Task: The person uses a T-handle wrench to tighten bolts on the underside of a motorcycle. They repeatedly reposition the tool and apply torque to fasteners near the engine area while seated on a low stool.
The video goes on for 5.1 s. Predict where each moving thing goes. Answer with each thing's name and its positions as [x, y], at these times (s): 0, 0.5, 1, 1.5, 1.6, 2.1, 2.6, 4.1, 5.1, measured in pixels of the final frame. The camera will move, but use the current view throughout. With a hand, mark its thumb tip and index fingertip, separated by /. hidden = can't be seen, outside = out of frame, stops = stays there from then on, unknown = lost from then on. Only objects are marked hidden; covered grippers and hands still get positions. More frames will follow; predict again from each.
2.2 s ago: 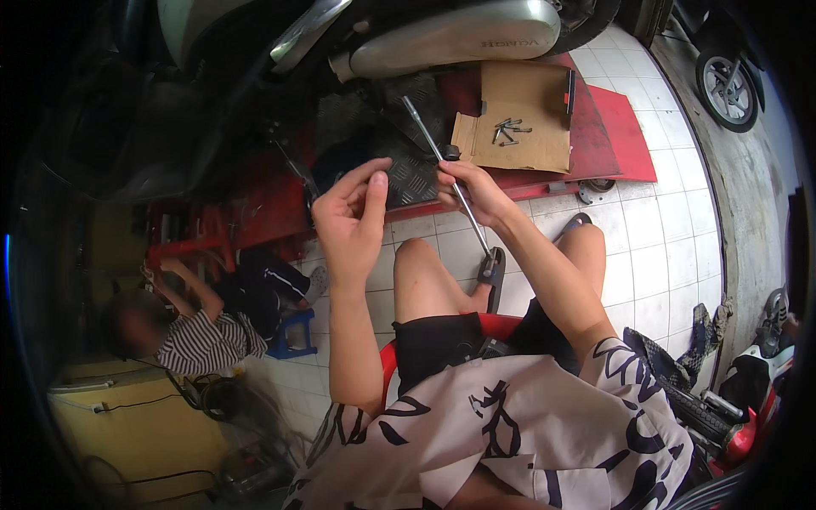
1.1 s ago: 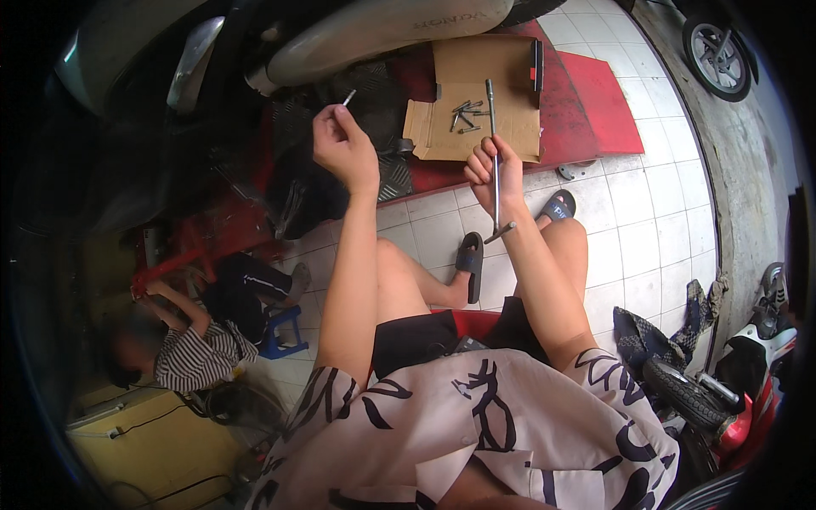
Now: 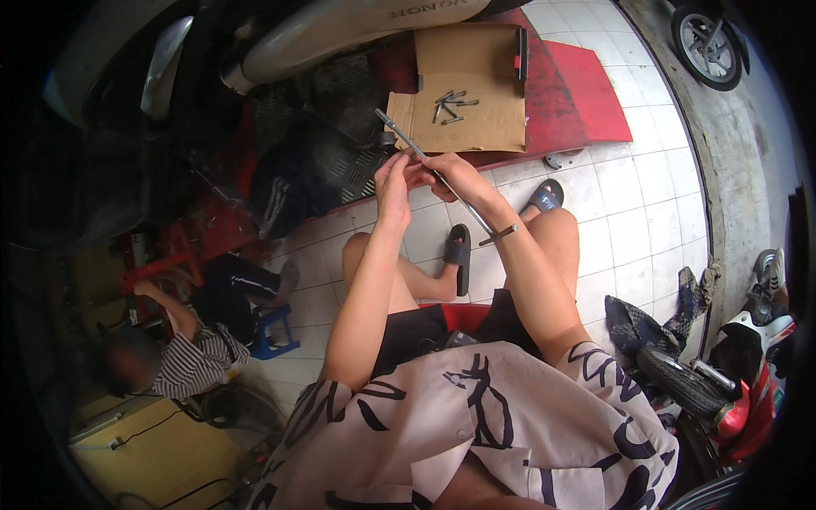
metal T-handle socket wrench: [440, 176] [384, 230] [387, 235] [380, 236] [392, 233] [384, 234] [388, 237] [364, 267] [351, 295]
left hand: [403, 155]/[415, 150] [359, 209]/[372, 208] [368, 211]/[372, 218] [362, 211]/[366, 218] [374, 208]/[377, 215] [366, 210]/[370, 217] [371, 215]/[376, 218] [349, 228]/[355, 229] [274, 261]/[285, 234]
right hand: [424, 159]/[437, 182] [403, 259]/[412, 255] outside outside outside [483, 400]/[472, 386] [516, 379]/[509, 356] [408, 351]/[374, 315] [444, 366]/[436, 315]

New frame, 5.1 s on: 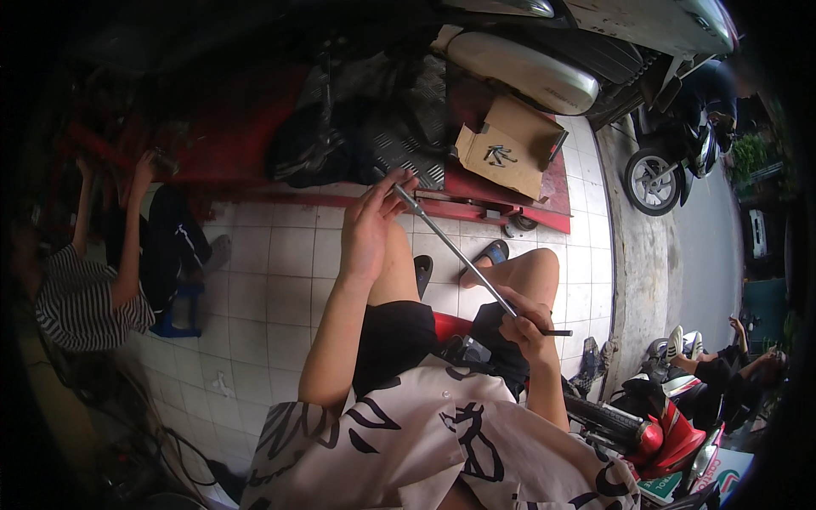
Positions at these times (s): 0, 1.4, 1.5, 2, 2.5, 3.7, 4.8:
metal T-handle socket wrench: [453, 247] [445, 252] [445, 256] [455, 262] [481, 290] [554, 274] [550, 280]
left hand: [379, 188]/[401, 171] [378, 191]/[369, 169] [378, 192]/[368, 171] [421, 214]/[389, 179] [449, 229]/[426, 198] [476, 180]/[461, 172] [461, 179]/[456, 179]
right hand: [520, 320]/[499, 287] [515, 325]/[494, 292] [512, 327]/[492, 293] [507, 336]/[490, 300] [524, 347]/[509, 316] [575, 337]/[563, 324] [568, 343]/[558, 328]

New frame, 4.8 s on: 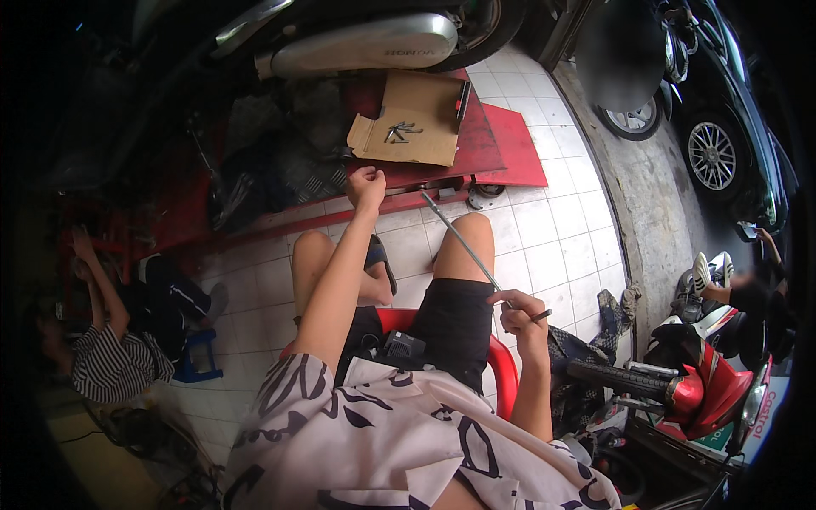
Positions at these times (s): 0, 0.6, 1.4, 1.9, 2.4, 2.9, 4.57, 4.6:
metal T-handle socket wrench: [468, 249] [438, 262] [393, 286] [380, 245] [322, 158] [317, 147] [306, 151] [304, 151]
silver bolt: hidden [375, 196] [349, 208] [354, 171] [289, 89] [284, 76] hidden hidden
left hand: [379, 170]/[377, 171] [378, 201]/[383, 198] [350, 217]/[357, 216] [357, 181]/[359, 180] [294, 101]/[298, 93] [289, 86]/[287, 80] [279, 110]/[292, 96] [277, 110]/[291, 97]
right hand: [511, 317]/[493, 302] [493, 328]/[473, 317] [427, 362]/[407, 346] [397, 321]/[381, 306] [358, 240]/[332, 220] [349, 223]/[335, 206] [300, 184]/[304, 174] [301, 169]/[305, 164]

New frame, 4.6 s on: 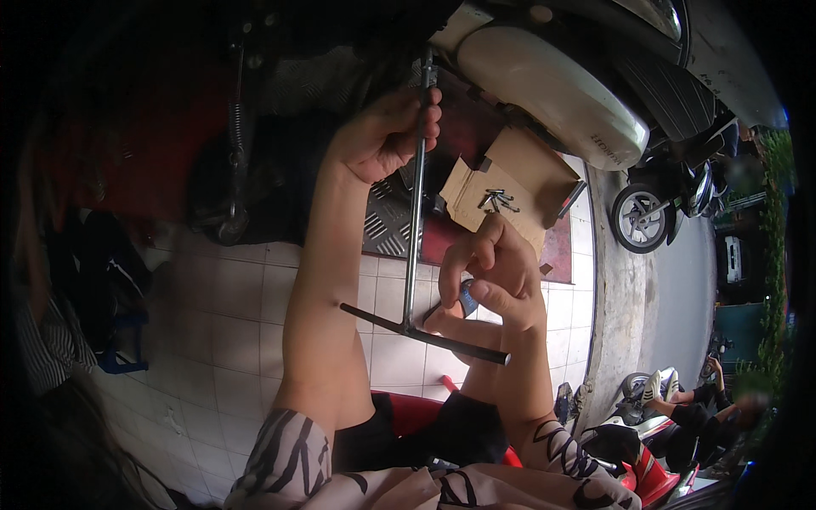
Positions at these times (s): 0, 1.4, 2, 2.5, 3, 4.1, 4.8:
metal T-handle socket wrench: [417, 198] [433, 183] [391, 165] [403, 171] [405, 170] [422, 173] [417, 176]
left hand: [404, 104]/[433, 95] [401, 404]/[322, 329] [386, 346]/[342, 282] [402, 358]/[384, 285] [380, 336]/[315, 262] [419, 347]/[379, 269] [399, 304]/[404, 263]
right hand: [485, 287]/[463, 259] [419, 216]/[395, 231] [380, 187]/[361, 200] [392, 175]/[369, 182] [406, 169]/[380, 173] [409, 159]/[383, 161] [399, 167]/[376, 198]

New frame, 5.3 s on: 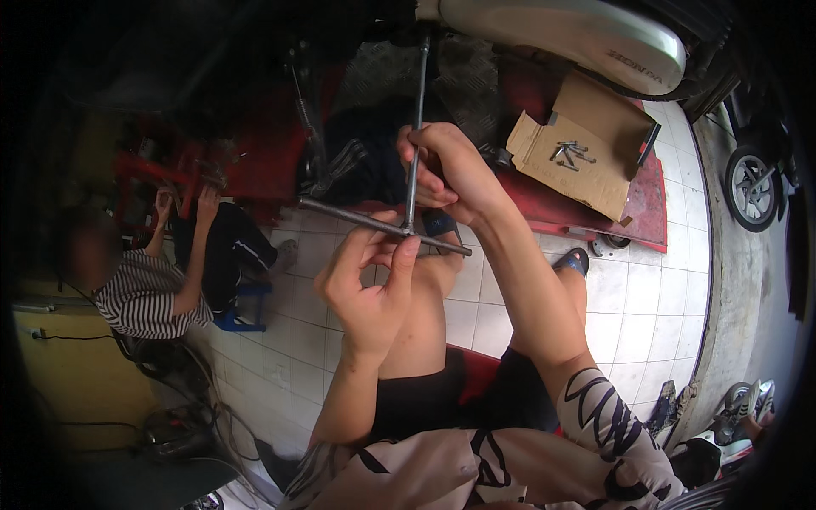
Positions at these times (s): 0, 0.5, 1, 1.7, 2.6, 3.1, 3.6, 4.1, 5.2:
metal T-handle socket wrench: [417, 135] [424, 126] [413, 122] [400, 119] [413, 109] [411, 110] [463, 123] [611, 197] [570, 177]
left hand: [411, 233]/[396, 220] [420, 232]/[408, 213] [397, 224]/[406, 207] [405, 234]/[426, 195] [442, 253]/[383, 181] [394, 210]/[402, 177] [476, 242]/[496, 219] [540, 146]/[541, 132] [503, 102]/[507, 102]
right hand: [413, 134]/[409, 160] [421, 129]/[421, 157] [402, 124]/[405, 156] [384, 155]/[385, 173] [405, 121]/[397, 139] [405, 120]/[398, 139] [440, 139]/[449, 172] [602, 194]/[597, 203] [589, 218]/[572, 183]

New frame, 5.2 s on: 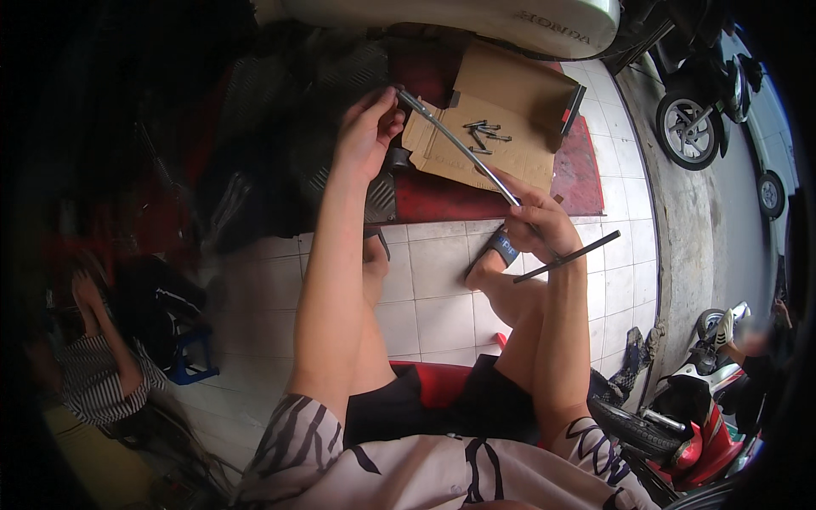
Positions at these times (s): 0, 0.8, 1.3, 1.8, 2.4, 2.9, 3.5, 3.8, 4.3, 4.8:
metal T-handle socket wrench: [482, 166] [474, 173] [448, 168] [556, 210] [624, 157] [631, 151] [689, 152] [692, 149] [674, 137] [668, 138]
silver bolt: [394, 89] [384, 116] [367, 80] [551, 77] [606, 12] [599, 7] [718, 53] [728, 62] [692, 38] [700, 42]
left hand: [391, 93]/[398, 90] [394, 117]/[401, 119] [366, 82]/[377, 86] [554, 97]/[560, 105] [610, 27]/[612, 36] [600, 18]/[603, 32] [631, 222]/[644, 211] [707, 264]/[714, 242] [621, 294]/[627, 246] [623, 301]/[634, 238]
right hand: [512, 211]/[486, 172] [524, 222]/[495, 186] [474, 209]/[454, 170] [556, 272]/[508, 244] [650, 230]/[602, 178] [673, 218]/[628, 163] [679, 180]/[650, 161] [655, 170]/[625, 160] [679, 171]/[661, 175] [662, 151]/[642, 148]

